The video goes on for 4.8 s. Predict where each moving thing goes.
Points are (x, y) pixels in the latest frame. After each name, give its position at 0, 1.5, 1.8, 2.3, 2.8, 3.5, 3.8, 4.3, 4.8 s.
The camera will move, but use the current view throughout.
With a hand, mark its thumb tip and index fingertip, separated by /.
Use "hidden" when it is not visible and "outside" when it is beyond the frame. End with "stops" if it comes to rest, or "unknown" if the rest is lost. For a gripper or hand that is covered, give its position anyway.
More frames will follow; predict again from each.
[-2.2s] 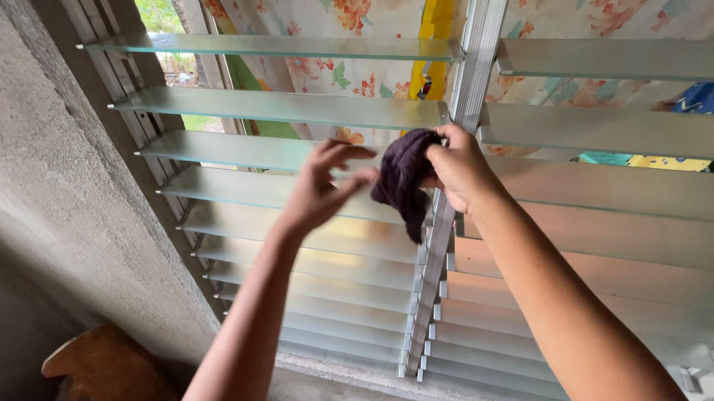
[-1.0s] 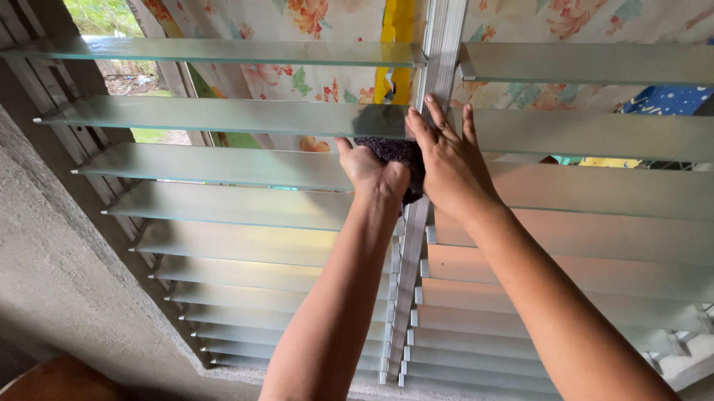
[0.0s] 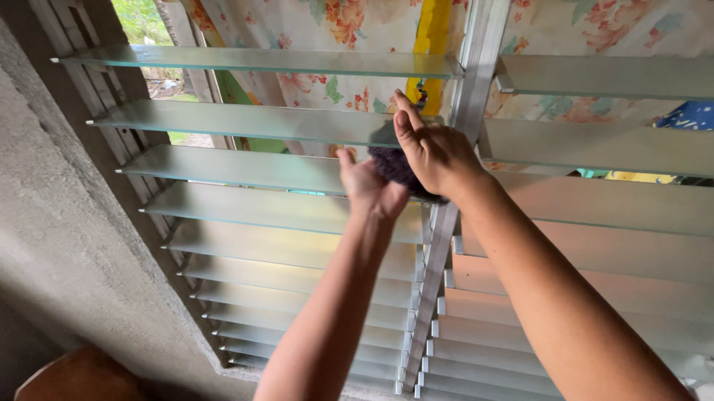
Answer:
dark purple cloth: (395, 163) (313, 171) (225, 158) (276, 172) (202, 149) (161, 166) (159, 157) (197, 159) (175, 152)
left hand: (337, 145)/(395, 125) (243, 150)/(299, 130) (143, 155)/(201, 124) (192, 157)/(259, 137) (123, 147)/(172, 116) (61, 166)/(126, 135) (66, 158)/(113, 122) (117, 155)/(174, 131) (96, 148)/(151, 118)
right hand: (401, 118)/(405, 90) (295, 115)/(314, 79) (296, 120)/(309, 80) (295, 123)/(310, 95) (214, 135)/(244, 128) (192, 140)/(210, 126) (186, 144)/(196, 133) (188, 145)/(198, 134) (192, 146)/(203, 135)

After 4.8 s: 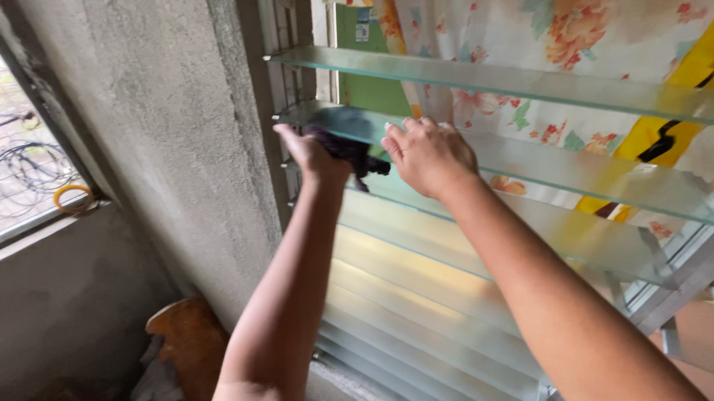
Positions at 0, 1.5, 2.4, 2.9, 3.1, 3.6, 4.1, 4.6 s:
dark purple cloth: (345, 143) (484, 220) (548, 238) (571, 239) (584, 246) (618, 268) (645, 277) (620, 231)
left hand: (275, 125)/(332, 101) (592, 216)/(577, 183) (639, 251)/(651, 236) (695, 241)/(703, 226) (697, 260)/(706, 255) outside outside (617, 235)/(622, 220)
right hand: (383, 142)/(389, 130) (686, 294)/(712, 239) outside (703, 302)/outside (705, 296)/outside (705, 299)/outside outside outside

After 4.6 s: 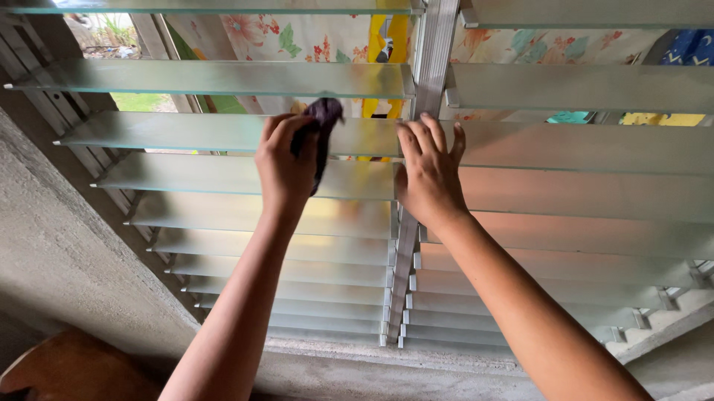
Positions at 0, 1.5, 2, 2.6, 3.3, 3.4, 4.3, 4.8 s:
dark purple cloth: (318, 134) (219, 147) (277, 161) (207, 152) (141, 159) (202, 159) (259, 162) (262, 172)
left hand: (318, 137)/(314, 125) (237, 122)/(236, 106) (300, 133)/(300, 118) (244, 138)/(245, 125) (183, 137)/(179, 123) (240, 143)/(240, 128) (320, 139)/(314, 118) (294, 148)/(293, 131)
right hand: (403, 168)/(399, 124) (328, 170)/(331, 122) (347, 156)/(336, 137) (289, 175)/(294, 128) (253, 148)/(256, 132) (298, 137)/(292, 121) (356, 140)/(356, 117) (286, 141)/(296, 110)

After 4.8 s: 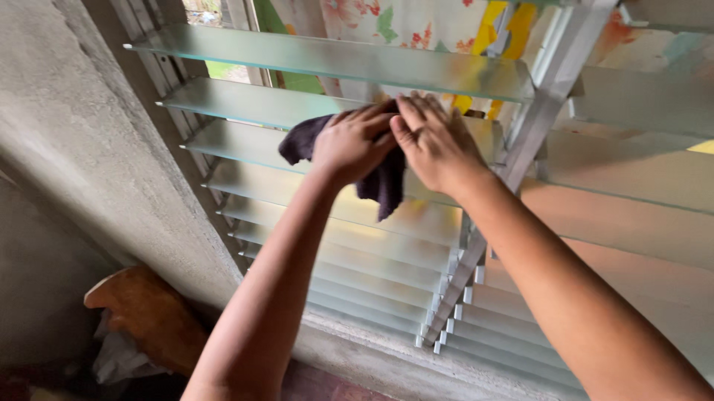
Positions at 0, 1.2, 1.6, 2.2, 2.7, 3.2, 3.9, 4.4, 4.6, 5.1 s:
dark purple cloth: (357, 154) (207, 121) (275, 150) (233, 137) (207, 123) (222, 141) (210, 138) (322, 157) (262, 130) (475, 183)
left hand: (397, 133)/(396, 114) (237, 94)/(232, 82) (271, 132)/(271, 114) (221, 105)/(221, 96) (177, 96)/(178, 91) (206, 109)/(204, 101) (205, 108)/(197, 96) (317, 144)/(311, 115) (281, 133)/(269, 108) (469, 169)/(481, 144)
right hand: (393, 124)/(404, 92) (288, 108)/(308, 82) (290, 107)/(312, 78) (233, 128)/(261, 75) (237, 129)/(269, 90) (256, 145)/(270, 91) (322, 136)/(310, 108) (370, 142)/(365, 128) (416, 158)/(415, 132) (486, 166)/(503, 109)

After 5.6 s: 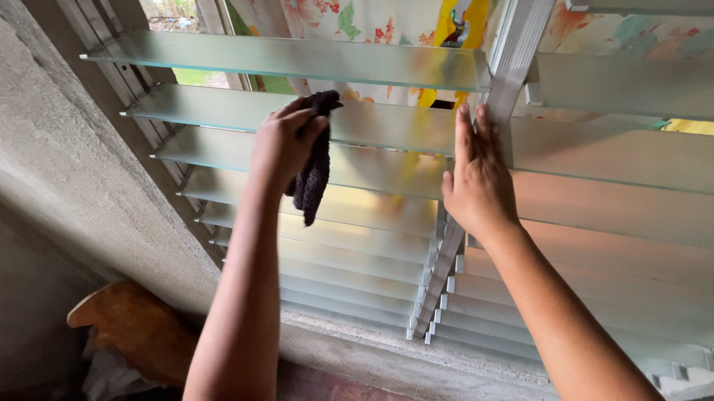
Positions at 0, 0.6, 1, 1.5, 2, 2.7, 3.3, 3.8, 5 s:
dark purple cloth: (314, 154) (412, 167) (400, 156) (299, 141) (363, 154) (205, 141) (178, 141) (186, 189) (191, 136)
left hand: (327, 123)/(323, 113) (419, 130)/(419, 121) (423, 122)/(416, 105) (307, 116)/(303, 105) (379, 126)/(376, 104) (223, 110)/(226, 103) (165, 107)/(163, 103) (152, 162)/(147, 154) (129, 140)/(169, 120)
right hand: (448, 170)/(466, 107) (479, 165)/(476, 109) (467, 155)/(472, 104) (456, 159)/(448, 130) (392, 147)/(389, 107) (253, 119)/(279, 95) (218, 150)/(250, 101) (217, 150)/(239, 108) (230, 139)/(227, 119)

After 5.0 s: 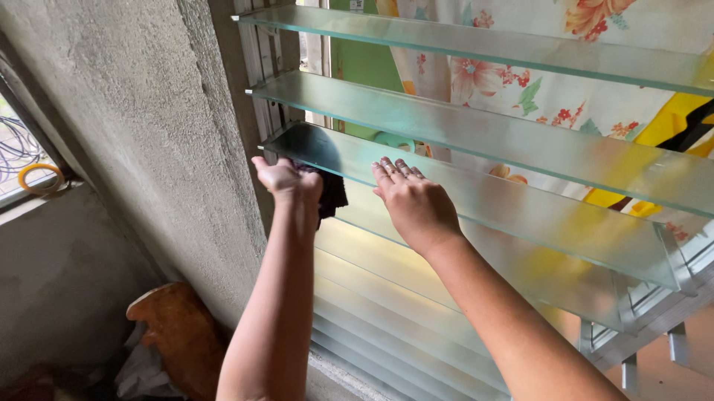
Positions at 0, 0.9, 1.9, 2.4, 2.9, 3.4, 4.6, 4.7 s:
dark purple cloth: (314, 165) (415, 209) (443, 229) (444, 185) (457, 242) (576, 267) (607, 306) (593, 284)
left hand: (256, 158)/(296, 144) (338, 181)/(398, 170) (352, 197)/(424, 180) (375, 182)/(427, 156) (366, 209)/(442, 192) (493, 219)/(573, 218) (511, 245)/(602, 251) (501, 246)/(584, 239)
right hand: (378, 190)/(380, 166) (482, 231)/(492, 190) (526, 248)/(525, 194) (592, 286)/(625, 229) (640, 281)/(639, 234) (639, 284)/(647, 237) outside outside

